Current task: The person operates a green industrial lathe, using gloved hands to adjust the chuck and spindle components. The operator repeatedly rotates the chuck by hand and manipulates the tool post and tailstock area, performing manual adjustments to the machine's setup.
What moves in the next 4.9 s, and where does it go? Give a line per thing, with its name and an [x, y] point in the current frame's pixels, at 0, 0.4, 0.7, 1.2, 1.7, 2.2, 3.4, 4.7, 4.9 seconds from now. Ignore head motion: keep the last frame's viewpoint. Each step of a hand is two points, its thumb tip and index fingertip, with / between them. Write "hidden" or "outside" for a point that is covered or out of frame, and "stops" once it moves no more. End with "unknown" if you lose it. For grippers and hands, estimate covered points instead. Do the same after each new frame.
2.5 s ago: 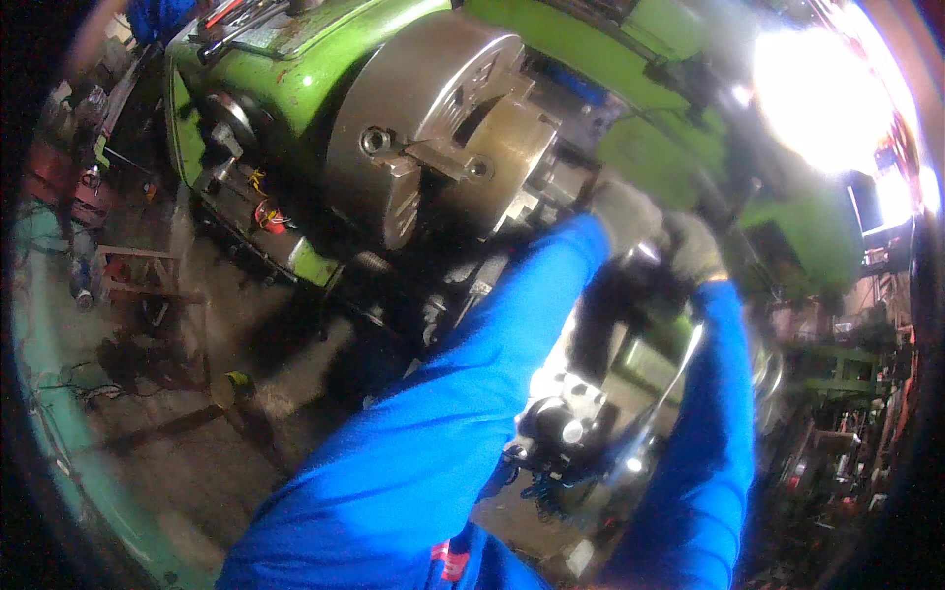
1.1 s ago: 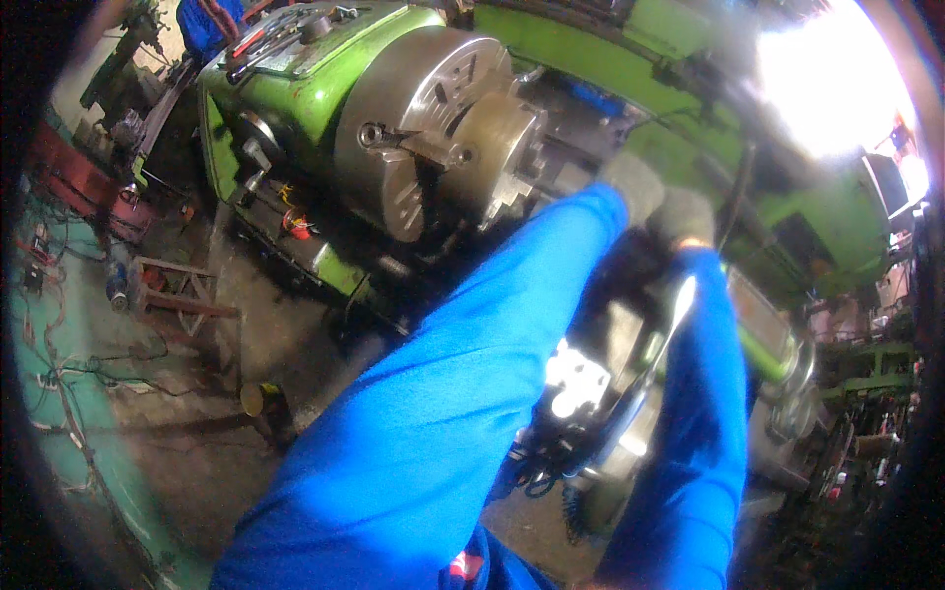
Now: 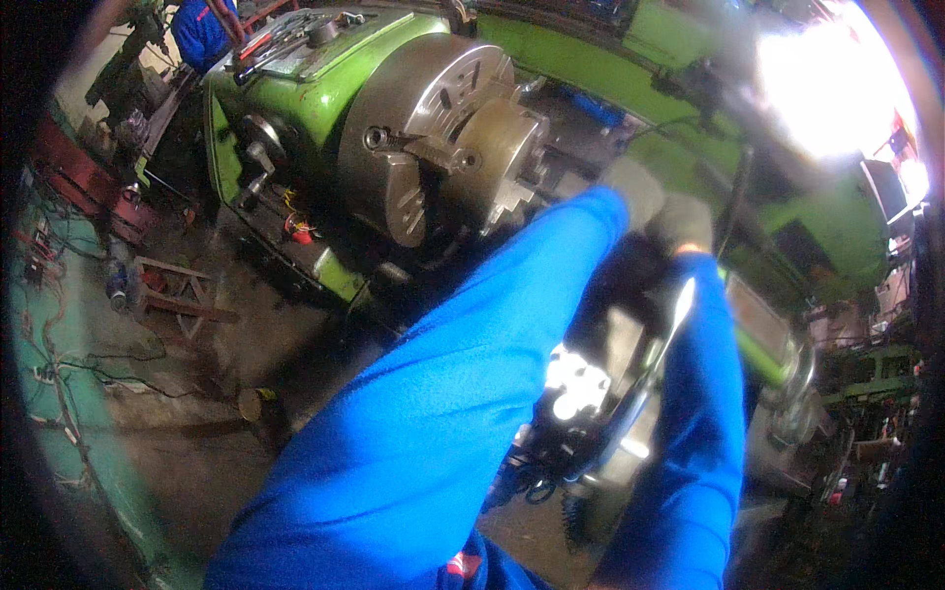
left hand: [644, 205]/[642, 202] [653, 210]/[648, 209] [654, 215]/[651, 216] [518, 296]/[522, 282] [400, 208]/[403, 192] [343, 79]/[345, 68] [350, 78]/[352, 68] [563, 274]/[561, 281] [584, 287]/[578, 292]
right hand: [654, 217]/[663, 215] [663, 221]/[671, 221] [664, 225]/[670, 221] [652, 238]/[654, 218] [625, 236]/[624, 228] [633, 193]/[628, 188] [706, 272]/[702, 288] [666, 368]/[667, 352] [630, 323]/[622, 303]

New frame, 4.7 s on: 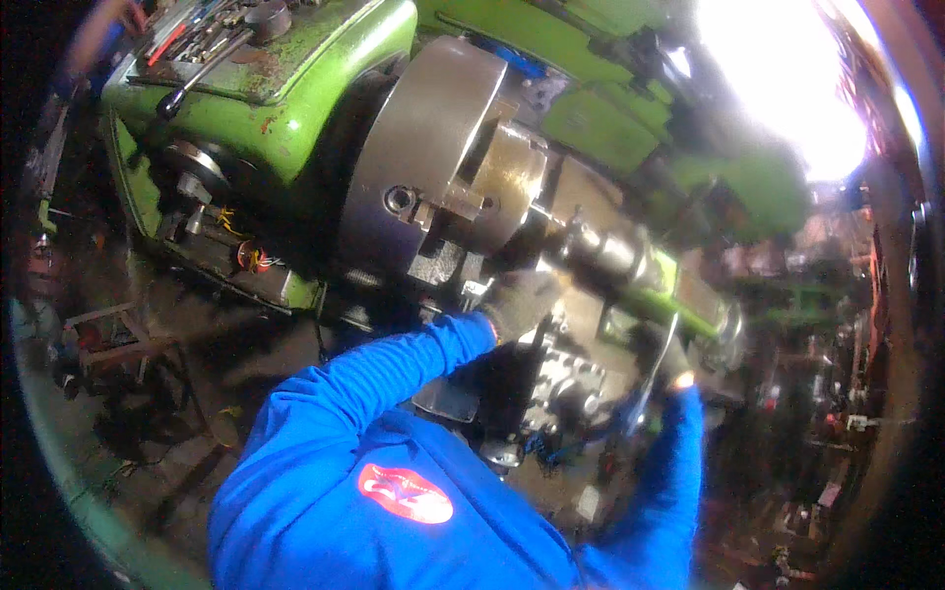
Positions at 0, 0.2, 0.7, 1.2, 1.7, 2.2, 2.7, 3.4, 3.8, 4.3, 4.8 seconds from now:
left hand: [559, 289]/[552, 290] [568, 288]/[557, 287] [561, 278]/[556, 280] [552, 278]/[553, 278] [569, 262]/[570, 265] [564, 245]/[578, 252] [563, 244]/[566, 255] [571, 251]/[574, 255] [576, 253]/[576, 257] [574, 244]/[576, 255] [494, 309]/[495, 299]
right hand: [634, 343]/[633, 331] [607, 314]/[598, 297] [596, 306]/[593, 292] [598, 310]/[593, 305] [588, 300]/[586, 293] [578, 299]/[574, 276] [578, 301]/[580, 303] [580, 309]/[583, 308] [575, 310]/[577, 307] [576, 302]/[577, 299] [568, 296]/[562, 289]

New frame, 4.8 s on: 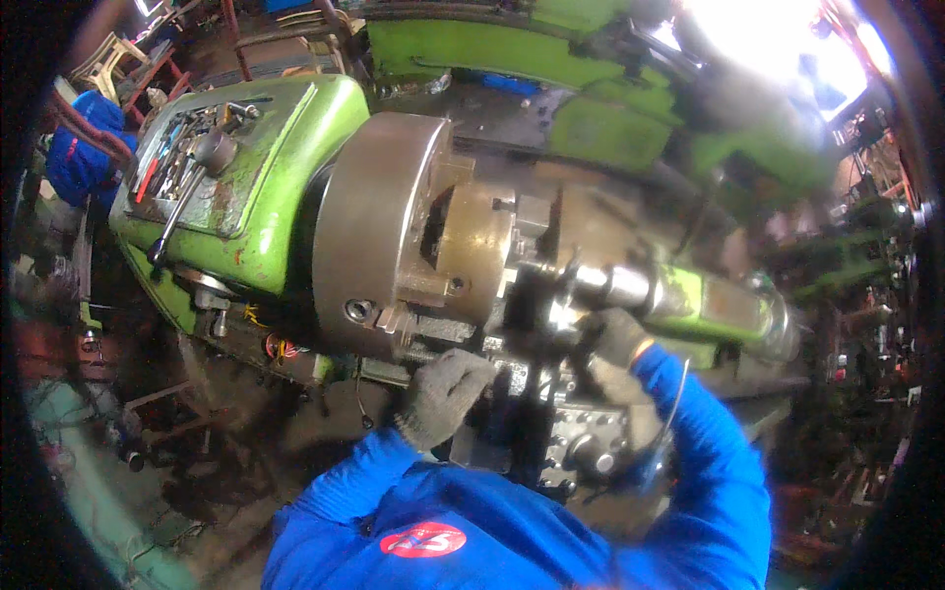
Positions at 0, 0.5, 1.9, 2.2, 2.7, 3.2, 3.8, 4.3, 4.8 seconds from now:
steel tap wrench: [569, 274] [569, 274] [569, 274] [569, 274] [574, 274] [568, 271] [545, 265] [580, 279] [600, 255]
left hand: [486, 382]/[488, 370] [284, 204]/[274, 189] [274, 193]/[269, 185] [271, 193]/[265, 187] [270, 192]/[266, 187] [269, 192]/[266, 188] [269, 198]/[265, 190] [532, 199]/[544, 175] [620, 251]/[613, 236]
right hand: [582, 340]/[576, 332] [585, 337]/[584, 333] [608, 300]/[603, 278] [603, 236]/[589, 222] [591, 237]/[577, 233] [589, 238]/[572, 238] [579, 244]/[564, 237] [643, 244]/[636, 238] [637, 254]/[635, 231]

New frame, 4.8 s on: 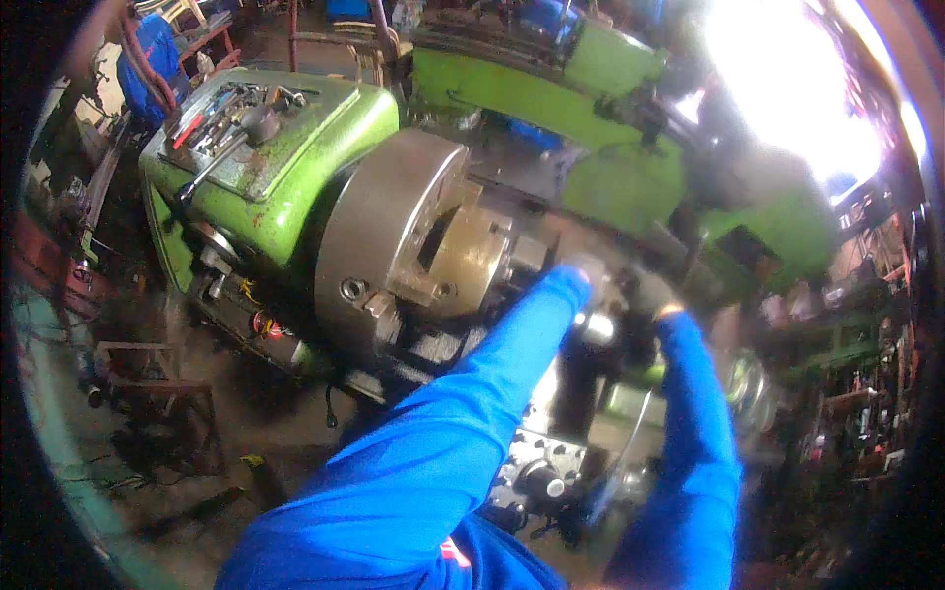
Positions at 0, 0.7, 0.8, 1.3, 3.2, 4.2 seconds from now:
steel tap wrench: [583, 298] [577, 312] [575, 314] [581, 321] [548, 309] [548, 309]
left hand: [602, 296]/[599, 282] [592, 289]/[595, 282] [591, 285]/[594, 276] [595, 288]/[595, 279] [417, 426]/[417, 425] [317, 453]/[314, 444]
right hand: [619, 301]/[621, 281] [606, 293]/[604, 284] [608, 297]/[606, 288] [613, 301]/[615, 298] [733, 426]/[734, 418] outside/[606, 582]

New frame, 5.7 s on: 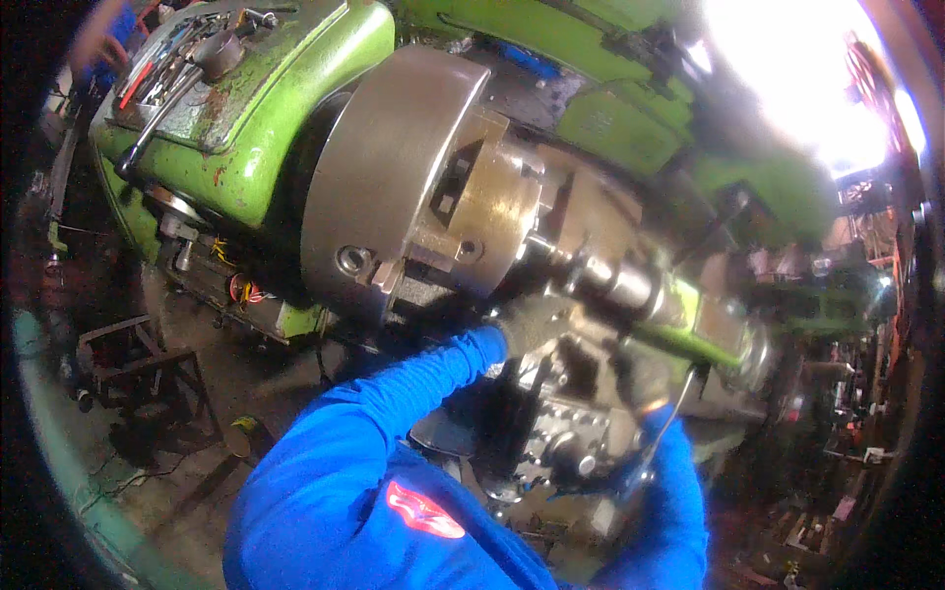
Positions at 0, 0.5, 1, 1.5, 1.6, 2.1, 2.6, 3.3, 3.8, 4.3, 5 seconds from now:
shiny steel spanner: [594, 345] [559, 312] [561, 304] [565, 299] [566, 299] [571, 298] [578, 297] [578, 298] [583, 292] [560, 305] hidden
left hand: [571, 320]/[573, 305] [558, 275]/[547, 271] [550, 279]/[547, 268] [552, 278]/[558, 262] [556, 276]/[561, 261] [555, 277]/[561, 259] [568, 278]/[565, 264] [554, 276]/[570, 256] [556, 280]/[543, 274] [557, 281]/[551, 270] [557, 280]/[551, 270]
right hand: [621, 361]/[613, 343] [567, 339]/[557, 335] [547, 333]/[535, 332] [567, 316]/[557, 313] [576, 317]/[566, 310] [579, 312]/[568, 305] [584, 313]/[580, 302] [575, 310]/[574, 310] [573, 314]/[575, 298] [547, 331]/[541, 333] [534, 320]/[523, 330]

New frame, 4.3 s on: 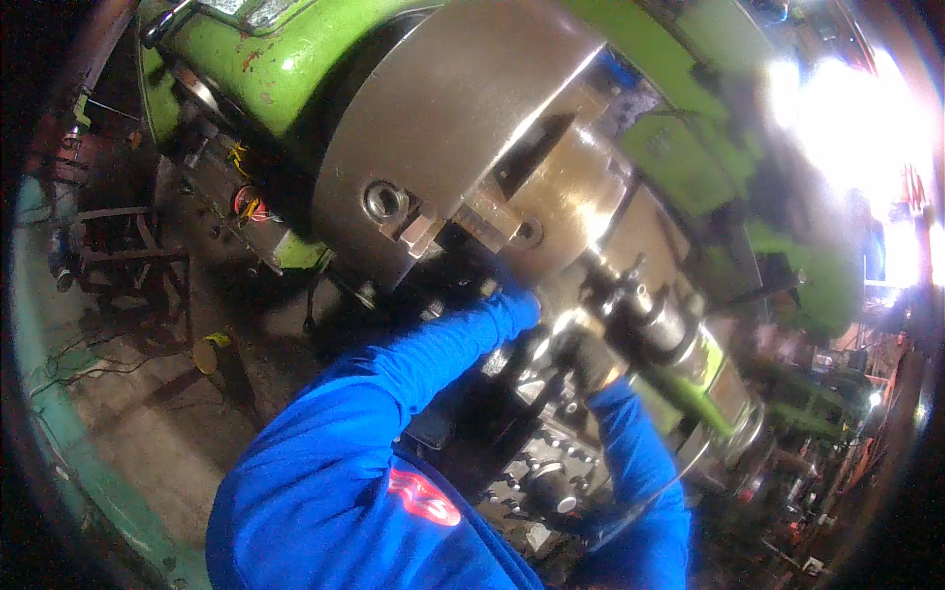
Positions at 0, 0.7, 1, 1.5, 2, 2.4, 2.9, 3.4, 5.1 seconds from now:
left hand: [583, 294]/[579, 281] [583, 292]/[579, 280] [584, 294]/[580, 282] [573, 306]/[567, 296] [592, 298]/[592, 290] [593, 299]/[593, 288] [599, 303]/[598, 288] [600, 305]/[599, 287] [419, 333]/[433, 325]
right hand: [559, 343]/[552, 344] [548, 327]/[532, 334] [558, 317]/[543, 319] [553, 307]/[533, 305] [555, 302]/[533, 308] [560, 295]/[535, 303] [562, 296]/[538, 305] [565, 297]/[539, 305] [580, 543]/[586, 541]

